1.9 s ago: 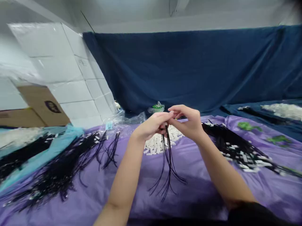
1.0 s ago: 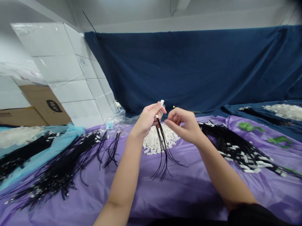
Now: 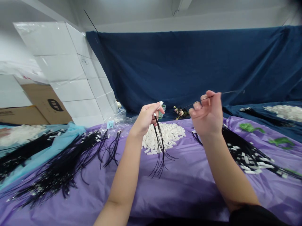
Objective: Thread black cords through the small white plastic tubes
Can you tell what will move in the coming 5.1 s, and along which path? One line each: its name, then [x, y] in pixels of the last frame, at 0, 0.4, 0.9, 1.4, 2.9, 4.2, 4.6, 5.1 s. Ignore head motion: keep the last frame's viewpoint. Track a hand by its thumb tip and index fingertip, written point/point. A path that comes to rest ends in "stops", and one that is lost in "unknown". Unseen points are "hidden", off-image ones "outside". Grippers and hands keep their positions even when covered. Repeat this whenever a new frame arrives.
small white plastic tube: [161, 104] [162, 106] [164, 106] [164, 108] [158, 104] [156, 104] [160, 106] [166, 109]
left hand: [161, 102]/[163, 113] [161, 104]/[166, 114] [162, 104]/[167, 116] [166, 107]/[165, 120] [160, 104]/[163, 112] [158, 105]/[159, 113] [163, 108]/[166, 114] [169, 109]/[171, 116]
right hand: [218, 91]/[204, 94] [185, 106]/[185, 107] [179, 111]/[178, 115] [180, 114]/[176, 115] [166, 121]/[166, 125] [198, 94]/[193, 95] [221, 89]/[223, 83] [183, 109]/[184, 110]

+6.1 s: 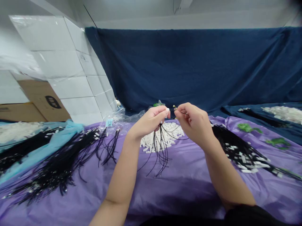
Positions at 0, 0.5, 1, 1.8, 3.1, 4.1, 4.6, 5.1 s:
bundle of black cords: [161, 142] [161, 144] [160, 139] [161, 143] [164, 141] [159, 146] [167, 146] [163, 141]
small white plastic tube: [168, 110] [167, 114] [150, 101] [157, 107] [157, 106] [158, 106] [156, 106] [163, 109]
left hand: [169, 112]/[169, 119] [169, 115]/[165, 123] [153, 103]/[154, 107] [158, 106]/[159, 112] [159, 105]/[160, 110] [160, 105]/[162, 108] [159, 105]/[160, 108] [167, 108]/[167, 115]
right hand: [177, 113]/[177, 115] [173, 114]/[173, 118] [166, 125]/[167, 129] [156, 121]/[160, 126] [166, 113]/[166, 116] [189, 103]/[181, 94] [218, 88]/[204, 90] [187, 108]/[186, 106]

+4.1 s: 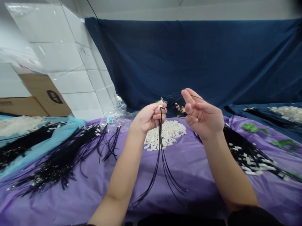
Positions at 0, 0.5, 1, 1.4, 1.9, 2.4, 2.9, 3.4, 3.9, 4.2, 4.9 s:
bundle of black cords: [161, 146] [169, 146] [165, 140] [164, 147] [163, 148] [164, 150] [163, 148] [163, 144] [163, 144] [164, 145] [163, 150]
small white plastic tube: [160, 103] [159, 102] [166, 106] [167, 110] [166, 110] [167, 111] [166, 112] [166, 110] [165, 110] [170, 112] [170, 116]
left hand: [163, 102]/[165, 105] [161, 102]/[163, 105] [170, 106]/[171, 112] [172, 110]/[171, 117] [171, 109]/[172, 118] [171, 110]/[173, 120] [171, 110]/[170, 121] [170, 109]/[166, 118] [169, 108]/[165, 118] [174, 110]/[171, 120] [173, 114]/[171, 126]
right hand: [194, 101]/[187, 91] [230, 84]/[213, 86] [193, 106]/[192, 103] [188, 108]/[189, 110] [194, 107]/[195, 111] [192, 110]/[194, 114] [190, 114]/[188, 115] [187, 111]/[182, 112] [186, 111]/[183, 113] [179, 113]/[178, 112] [180, 114]/[181, 115]

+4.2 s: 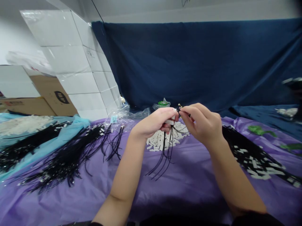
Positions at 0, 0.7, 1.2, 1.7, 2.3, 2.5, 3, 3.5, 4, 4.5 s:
small white plastic tube: [174, 113] [174, 117] [174, 117] [175, 118] [175, 118] [175, 118] [169, 112] [164, 103] stops
left hand: [178, 110]/[175, 121] [178, 114]/[176, 127] [178, 114]/[176, 126] [180, 116]/[176, 126] [179, 115]/[175, 126] [182, 115]/[175, 125] [174, 110]/[171, 119] [167, 103]/[168, 108] stops
right hand: [183, 113]/[183, 112] [185, 115]/[185, 116] [187, 115]/[184, 118] [186, 117]/[184, 119] [187, 117]/[185, 121] [188, 116]/[184, 120] [190, 109]/[188, 108] [176, 121]/[178, 126] [174, 121]/[175, 125] [215, 94]/[210, 92]

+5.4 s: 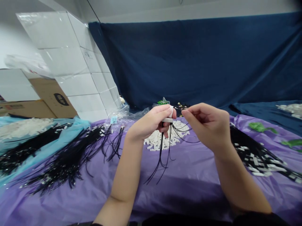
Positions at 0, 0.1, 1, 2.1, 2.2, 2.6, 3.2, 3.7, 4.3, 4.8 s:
bundle of black cords: [167, 142] [167, 142] [167, 144] [170, 142] [169, 141] [166, 140] [164, 136] [164, 137] [162, 138] [163, 140]
small white plastic tube: [171, 110] [172, 111] [174, 111] [159, 100] [159, 99] [157, 99] [162, 103] [166, 107] [166, 108] [167, 109]
left hand: [176, 110]/[174, 119] [177, 111]/[175, 120] [181, 111]/[177, 121] [162, 98]/[164, 105] [162, 97]/[164, 104] [161, 97]/[163, 103] [167, 103]/[167, 110] [170, 105]/[170, 113] [170, 107]/[169, 115] [172, 109]/[171, 118]
right hand: [183, 113]/[184, 118] [183, 113]/[185, 118] [184, 111]/[185, 119] [175, 128]/[177, 129] [170, 126]/[173, 127] [174, 117]/[176, 120] [258, 78]/[235, 78] [185, 112]/[186, 116] stops

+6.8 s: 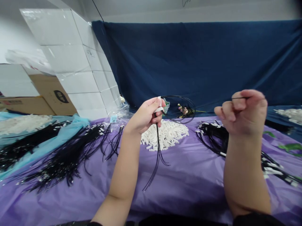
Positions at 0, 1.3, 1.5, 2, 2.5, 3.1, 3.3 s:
bundle of black cords: [161, 129] [165, 133] [165, 133] [165, 134] [167, 137] [170, 124] [168, 122]
small white plastic tube: [159, 100] [169, 105] [170, 106] [171, 108] [177, 111] [155, 96] [156, 96]
left hand: [165, 99]/[165, 106] [173, 105]/[174, 113] [174, 106]/[175, 114] [177, 110]/[176, 118] [183, 112]/[178, 121] [159, 95]/[162, 99] [159, 95]/[163, 99]
right hand: [257, 99]/[246, 94] [188, 117]/[189, 123] [188, 117]/[189, 122] [190, 116]/[188, 121] [185, 115]/[184, 116] [171, 126]/[174, 127] [168, 124]/[167, 128]

